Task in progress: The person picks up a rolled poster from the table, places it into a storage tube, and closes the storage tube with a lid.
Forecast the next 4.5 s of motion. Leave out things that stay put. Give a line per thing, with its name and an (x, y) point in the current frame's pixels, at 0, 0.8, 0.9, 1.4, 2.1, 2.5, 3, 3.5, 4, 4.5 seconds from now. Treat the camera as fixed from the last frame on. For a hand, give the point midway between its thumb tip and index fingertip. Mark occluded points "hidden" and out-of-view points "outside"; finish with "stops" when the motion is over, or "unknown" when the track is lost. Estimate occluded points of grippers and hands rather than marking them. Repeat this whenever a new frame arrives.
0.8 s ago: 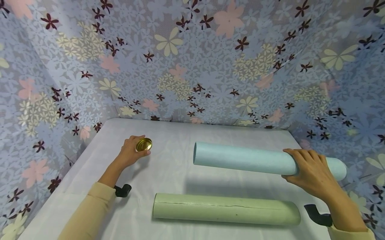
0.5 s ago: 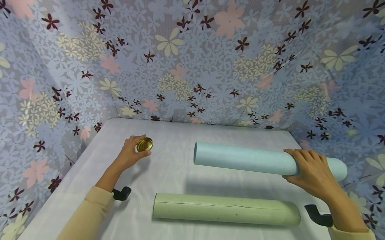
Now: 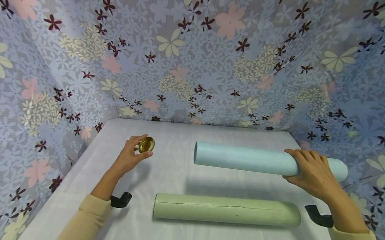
gold metal lid: (146, 145) (157, 148) (160, 149) (171, 149) (184, 149) (188, 151) stops
left hand: (156, 143) (165, 147) (168, 147) (178, 148) (191, 148) (194, 149) stops
right hand: (289, 164) (289, 165) (290, 165) (289, 166) (287, 164) (286, 163) (285, 162) (279, 162) (280, 162) (284, 162)

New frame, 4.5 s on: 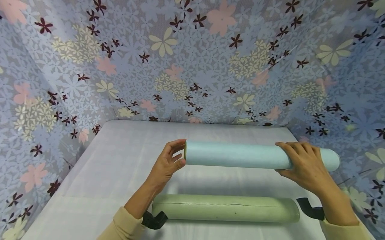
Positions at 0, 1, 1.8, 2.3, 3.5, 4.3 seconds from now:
light blue storage tube: (261, 157) (254, 156) (240, 156) (231, 159) (219, 171) (216, 175)
left hand: (190, 149) (179, 142) (194, 156) (187, 159) (183, 168) (181, 171)
right hand: (281, 158) (273, 156) (259, 155) (250, 160) (238, 173) (237, 177)

